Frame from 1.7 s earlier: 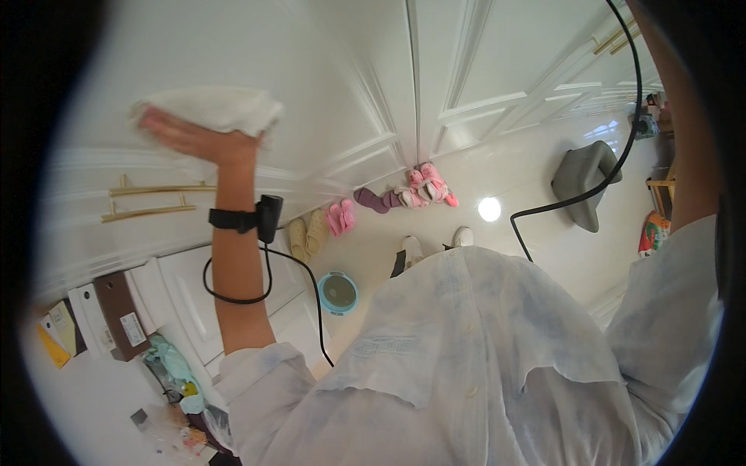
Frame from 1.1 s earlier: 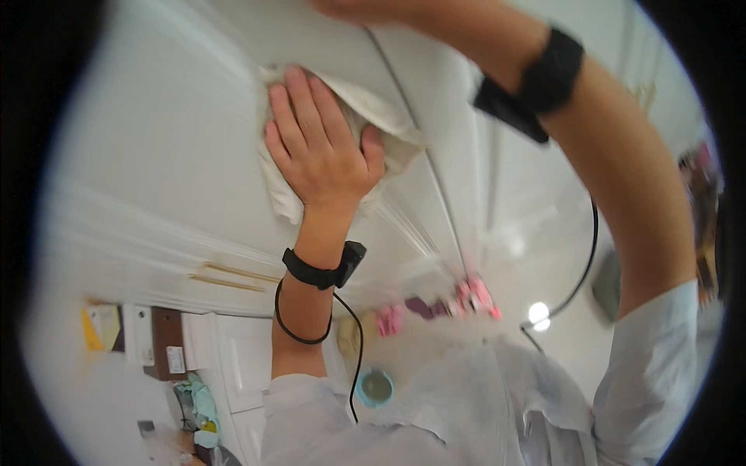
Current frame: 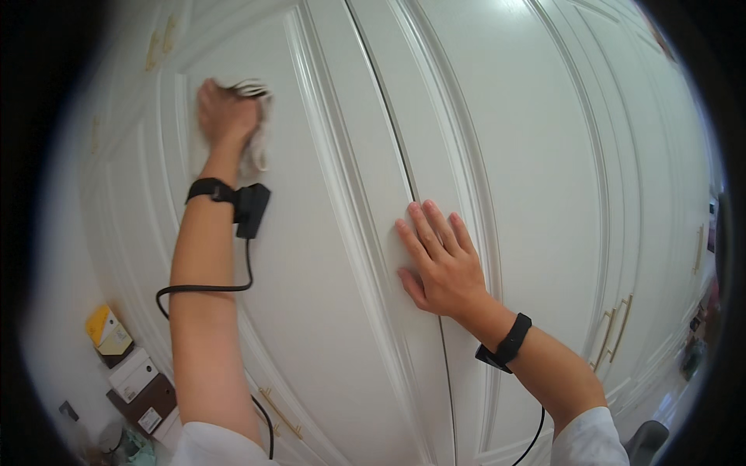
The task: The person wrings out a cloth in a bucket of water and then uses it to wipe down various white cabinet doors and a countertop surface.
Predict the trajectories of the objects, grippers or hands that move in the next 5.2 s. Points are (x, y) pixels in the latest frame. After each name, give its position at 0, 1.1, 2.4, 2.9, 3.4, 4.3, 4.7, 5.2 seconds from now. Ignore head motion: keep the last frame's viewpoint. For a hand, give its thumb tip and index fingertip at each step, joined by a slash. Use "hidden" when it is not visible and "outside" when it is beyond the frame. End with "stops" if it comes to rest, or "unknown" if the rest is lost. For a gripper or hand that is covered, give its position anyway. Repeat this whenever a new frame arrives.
white cleaning cloth: (247, 114) (326, 384) (361, 465) (244, 400) (210, 337) (208, 385) (207, 399) (185, 333)
left hand: (244, 86)/(209, 80) (345, 379)/(286, 368) (368, 464)/(367, 463) (245, 383)/(221, 387) (229, 329)/(190, 306) (197, 372)/(180, 370) (208, 388)/(186, 382) (220, 329)/(181, 304)

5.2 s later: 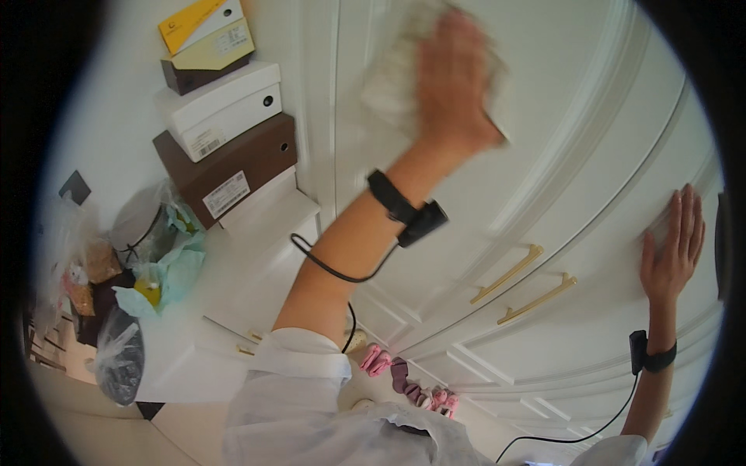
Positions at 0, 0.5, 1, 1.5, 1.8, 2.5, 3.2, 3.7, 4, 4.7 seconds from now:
white cleaning cloth: (422, 76) (389, 211) (484, 187) (362, 276) (364, 355) (513, 395) outside outside outside hidden
left hand: (495, 114)/(470, 34) (412, 205)/(386, 174) (509, 201)/(519, 166) (348, 250)/(342, 242) (366, 340)/(373, 341) (524, 386)/(517, 390) outside outside outside unknown
right hand: (658, 223)/(674, 192) (649, 223)/(666, 192) (632, 229)/(654, 191) outside outside outside outside outside outside unknown

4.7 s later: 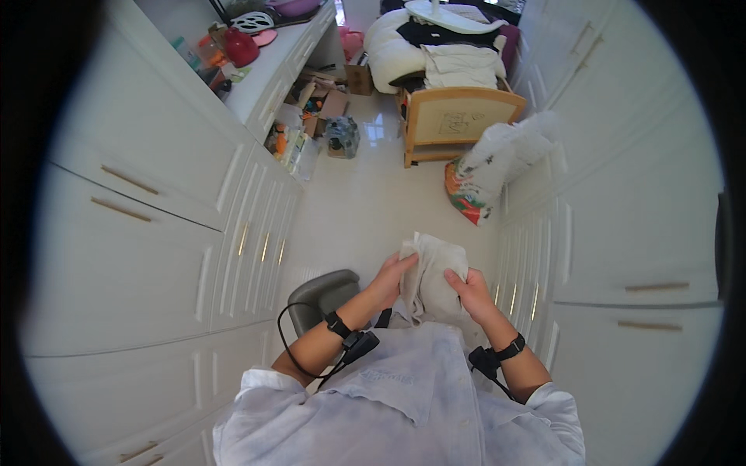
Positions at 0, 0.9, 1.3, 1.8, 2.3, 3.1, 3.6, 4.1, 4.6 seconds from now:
white cleaning cloth: (431, 277) (383, 129) (356, 87) (310, 25) (305, 59) (290, 98) (296, 110) (294, 114) (297, 116)
left hand: (416, 257)/(424, 254) (308, 165)/(314, 166) (292, 99)/(298, 101) (257, 104)/(258, 111) (272, 130)/(273, 140) (293, 135)/(288, 136) (292, 139)/(287, 138) stops
right hand: (446, 273)/(439, 274) (381, 117)/(379, 125) (357, 77)/(359, 83) (306, 23)/(311, 25) (302, 49)/(302, 55) (287, 95)/(287, 99) (295, 99)/(289, 117) (294, 105)/(289, 120) (295, 109)/(286, 120)

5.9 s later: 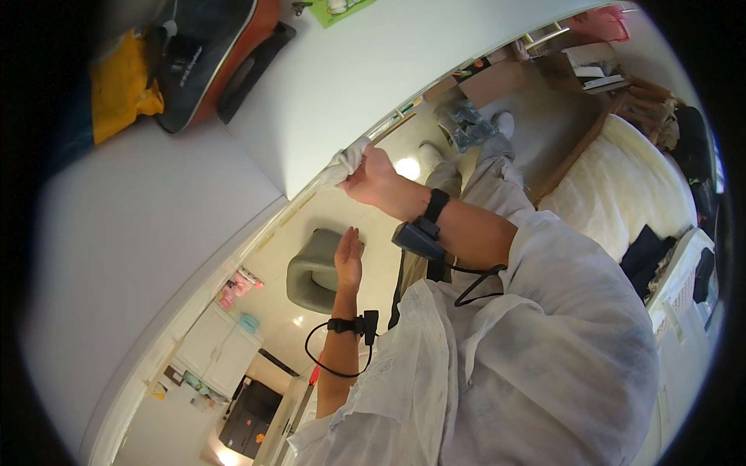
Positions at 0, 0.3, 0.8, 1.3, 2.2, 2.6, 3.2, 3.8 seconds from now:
white cleaning cloth: (346, 164) (370, 139) (465, 67) (486, 43) (507, 42) (513, 33) (508, 37) (527, 28)
left hand: (357, 240)/(351, 228) (356, 234)/(350, 221) (400, 136)/(404, 105) (458, 56)/(476, 32) (458, 64)/(472, 37) stops
right hand: (353, 149)/(353, 149) (385, 122)/(377, 120) (471, 66)/(454, 58) (473, 43)/(472, 36) (492, 37)/(489, 35) (498, 32)/(495, 35) (497, 37)/(490, 41) (523, 25)/(522, 26)

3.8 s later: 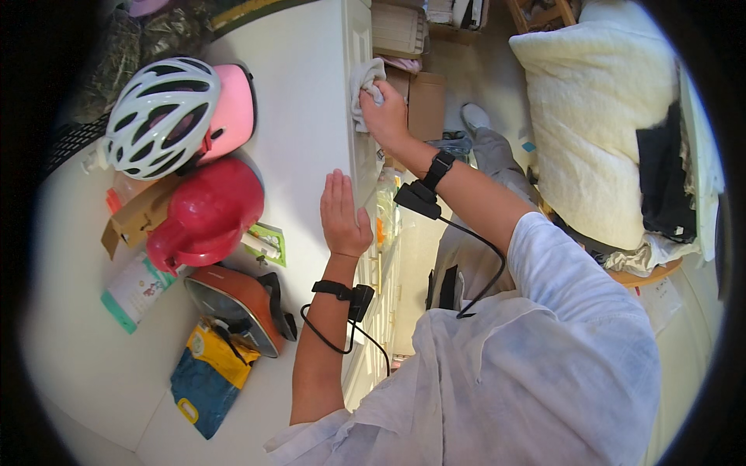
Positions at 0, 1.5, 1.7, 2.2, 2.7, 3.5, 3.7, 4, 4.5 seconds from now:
white cleaning cloth: (366, 91) (367, 115) (368, 169) (365, 161) (373, 161) (364, 129) (365, 154) (364, 129) (352, 35)
right hand: (360, 98)/(363, 93) (365, 151)/(365, 145) (364, 187)/(365, 182) (358, 184)/(360, 180) (362, 179)/(359, 171) (361, 165)/(363, 154) (364, 180)/(364, 171) (353, 162)/(357, 157) (333, 57)/(339, 49)

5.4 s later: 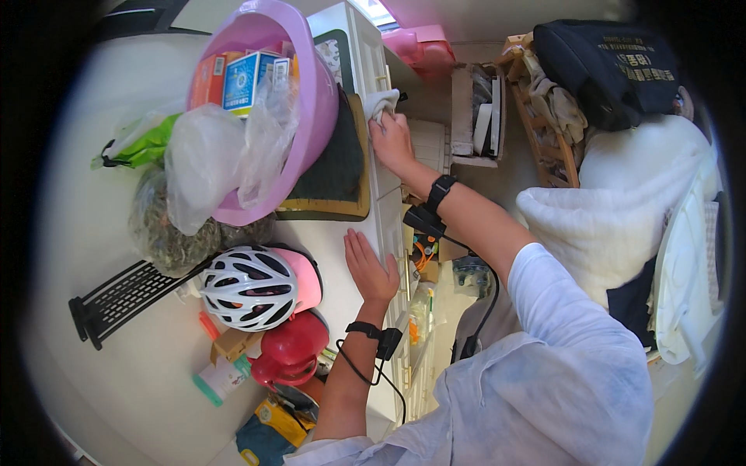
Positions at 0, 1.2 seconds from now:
white cleaning cloth: (381, 107) (403, 94)
right hand: (367, 122)/(371, 114) (394, 81)/(384, 92)

